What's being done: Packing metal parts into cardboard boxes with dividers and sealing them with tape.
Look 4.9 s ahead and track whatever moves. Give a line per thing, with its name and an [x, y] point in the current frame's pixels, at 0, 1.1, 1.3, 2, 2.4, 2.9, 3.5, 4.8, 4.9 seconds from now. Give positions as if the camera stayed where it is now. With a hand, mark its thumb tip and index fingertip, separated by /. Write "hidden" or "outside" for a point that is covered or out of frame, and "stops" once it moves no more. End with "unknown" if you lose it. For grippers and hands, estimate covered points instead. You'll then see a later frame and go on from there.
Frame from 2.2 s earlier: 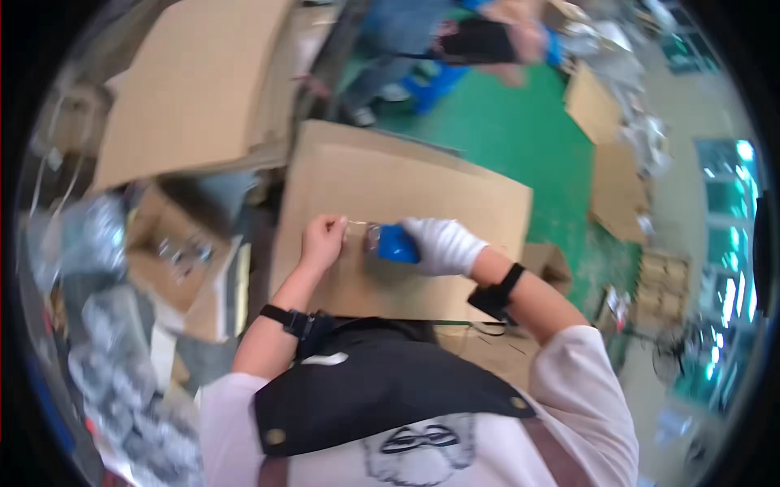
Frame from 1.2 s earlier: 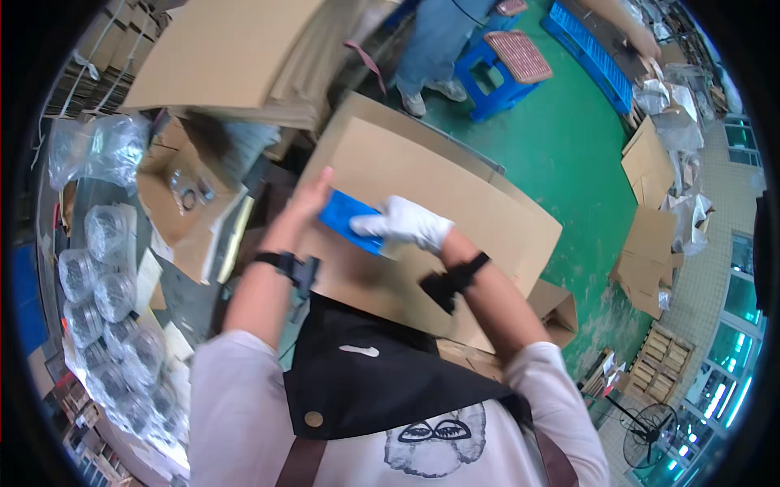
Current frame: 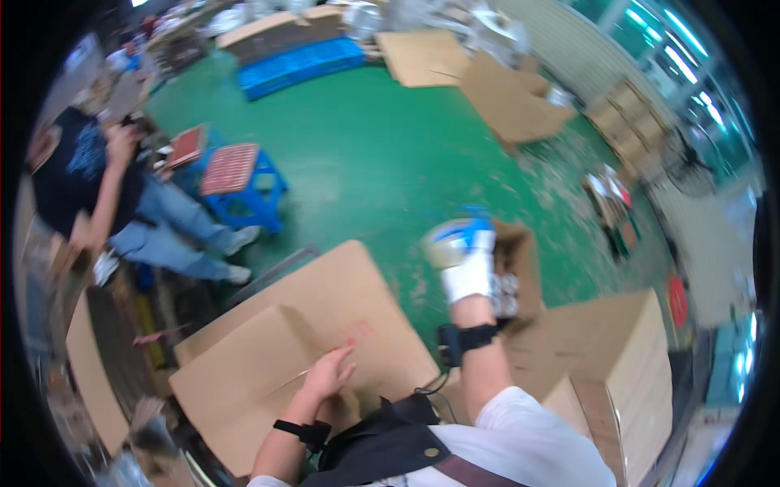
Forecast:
blue tape dispenser: [458, 239] outside stops
sealed cardboard box: [250, 384] [273, 375] [287, 375] [283, 392] [323, 410] [352, 454] [480, 483] [548, 460] [549, 457]
left hand: [355, 370]/[351, 355] outside [226, 445]/[220, 434] [180, 379]/[194, 378] [236, 359]/[255, 363] [248, 362]/[276, 366] [515, 416]/[508, 419] [475, 447]/[467, 443] [475, 451]/[473, 456]
right hand: [487, 233]/[478, 242] [324, 352]/[331, 336] [440, 366]/[442, 363] [368, 396]/[374, 401] [374, 426]/[371, 427] [405, 479]/[391, 475] unknown

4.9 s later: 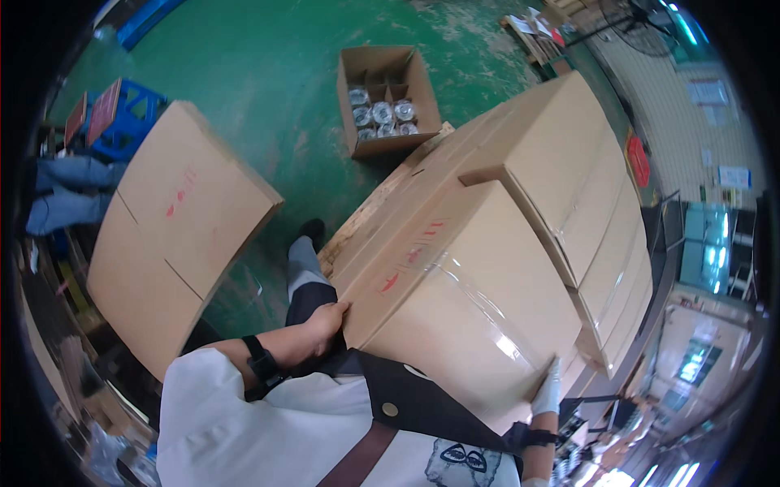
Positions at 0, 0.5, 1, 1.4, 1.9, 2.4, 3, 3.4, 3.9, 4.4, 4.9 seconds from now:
sealed cardboard box: [461, 302] [454, 292] [452, 293] [445, 287] [457, 294] [475, 293] [469, 270] stops
folding cardboard carton: [174, 231] [174, 231] [174, 231] [174, 231] [174, 231] [174, 231] [174, 231] [175, 239] [176, 255] [95, 199] [119, 242]
left hand: [347, 302]/[355, 310] [345, 295]/[364, 302] [350, 297]/[354, 300] [338, 279]/[376, 283] [348, 289]/[370, 300] [358, 277]/[367, 282] [197, 375]/[197, 378] [143, 352]/[146, 359] [134, 377]/[146, 370] [97, 400]/[93, 386] [82, 396]/[70, 365]

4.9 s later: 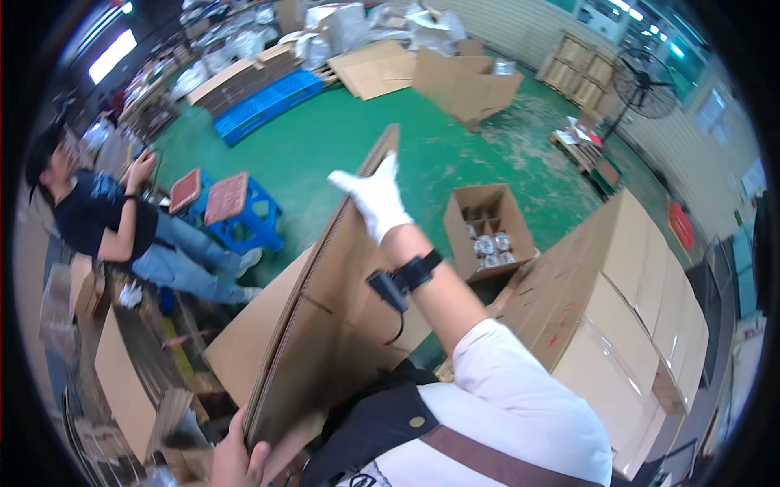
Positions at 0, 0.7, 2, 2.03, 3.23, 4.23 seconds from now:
folding cardboard carton: [329, 317] [314, 313] [289, 336] [288, 334] [292, 337] [293, 345]
left hand: [262, 440]/[240, 408] [208, 447]/[205, 440] [252, 394]/[223, 360] [274, 388]/[242, 353] [298, 467]/[292, 433] [215, 394]/[207, 381]
right hand: [339, 173]/[395, 153] [409, 216]/[416, 189] [364, 339]/[335, 283] [365, 339]/[336, 283] [303, 236]/[296, 220] [350, 269]/[350, 250]

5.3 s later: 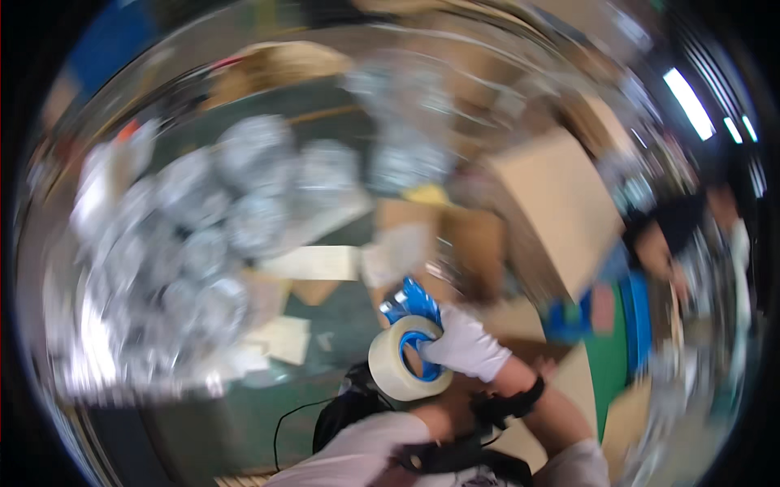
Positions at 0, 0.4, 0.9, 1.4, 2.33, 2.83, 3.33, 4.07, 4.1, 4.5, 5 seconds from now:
blue tape dispenser: [409, 343] [607, 467] [578, 452] [574, 421] [582, 454] outside outside outside outside outside outside
folding cardboard carton: [512, 353] [535, 425] [543, 424] [543, 424] [538, 427] [521, 430] [523, 412] [546, 403] [558, 403] [523, 412] [535, 420]
left hand: [503, 350]/[494, 316] [535, 387]/[542, 356] [568, 423]/[562, 425] [534, 360]/[528, 363] [561, 401]/[564, 388] [541, 403]/[560, 383] [542, 390]/[561, 367] [551, 367]/[549, 359] [548, 370]/[549, 355] [503, 411]/[522, 383] outside/[538, 469]
right hand: [423, 348]/[440, 321] [585, 485]/[613, 459] [564, 460]/[580, 446] [559, 435]/[569, 407] [569, 460]/[561, 456] outside [537, 480]/[545, 480] [554, 480]/[549, 485] [551, 482]/[550, 485] outside outside

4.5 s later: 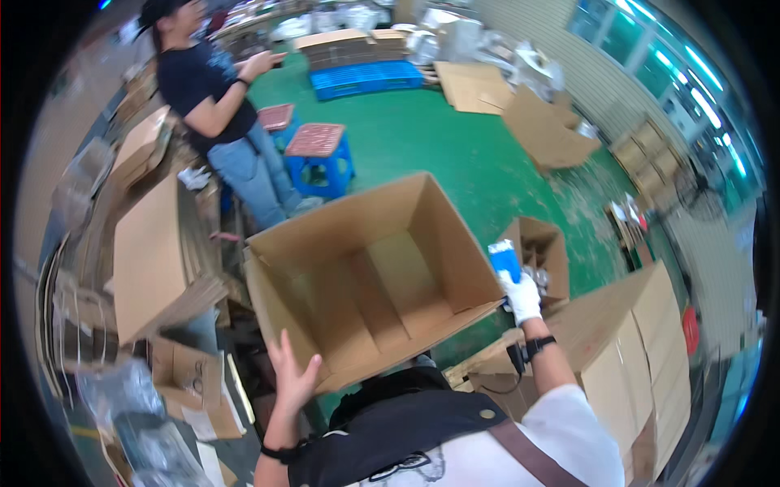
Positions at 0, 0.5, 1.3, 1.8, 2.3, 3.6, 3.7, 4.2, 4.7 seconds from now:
blue tape dispenser: [505, 262] [343, 356] [233, 478] stops
folding cardboard carton: [372, 280] [392, 261] stops
slotted cardboard divider: hidden hidden [36, 317] [42, 293] [35, 287] [105, 425] [104, 412] [103, 382] [103, 360]
flat cardboard liner sheet: [149, 256] [149, 256] [149, 256] [149, 256] [149, 256] [165, 254] [167, 253] [168, 262] [161, 257]
left hand: [305, 354]/[283, 327] [364, 393]/[332, 363] [119, 392]/[111, 388] [53, 317]/[36, 321] unknown
right hand: [503, 273]/[510, 280] [426, 382]/[403, 358] [212, 299]/[196, 275] [211, 288]/[195, 272] [204, 285]/[200, 277] [219, 262]/[232, 266] [224, 261]/[236, 263] [226, 275]/[238, 283] [204, 272]/[209, 267]

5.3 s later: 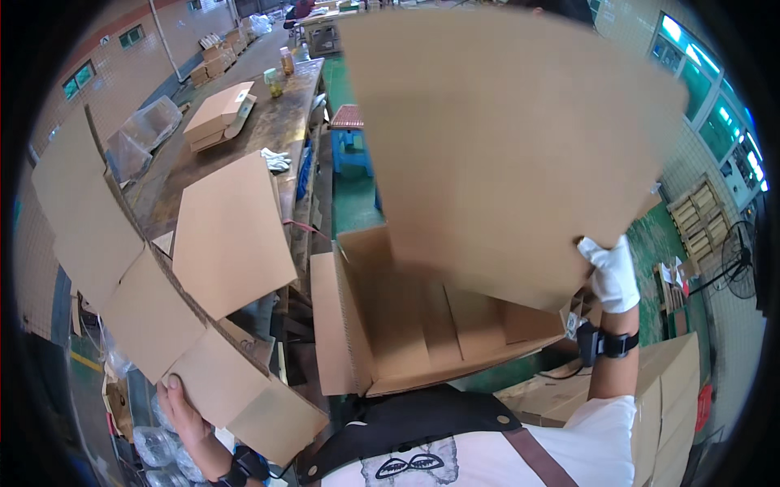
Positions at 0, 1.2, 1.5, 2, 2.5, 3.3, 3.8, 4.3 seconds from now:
folding cardboard carton: [445, 317] [445, 317] [445, 317] [445, 317] [445, 317] [445, 295] [404, 308] [396, 306]
slotted cardboard divider: [158, 317] [437, 236] [436, 294] [433, 309] [426, 322] [418, 320] stops
flat cardboard liner sheet: [500, 152] [447, 337] [447, 337] [447, 337] [447, 337] [447, 337] hidden hidden
left hand: [171, 377]/[169, 358] [405, 294]/[393, 245] [372, 292]/[373, 291] [373, 297]/[370, 289] [424, 320]/[411, 286] [351, 368]/[340, 344] [327, 359]/[317, 357] outside
right hand: [574, 251]/[572, 228] [507, 262]/[517, 225] [524, 305]/[512, 310] [506, 318]/[513, 310] [456, 327]/[453, 278] [533, 326]/[537, 313] [527, 327]/[524, 308] [347, 368]/[341, 354]

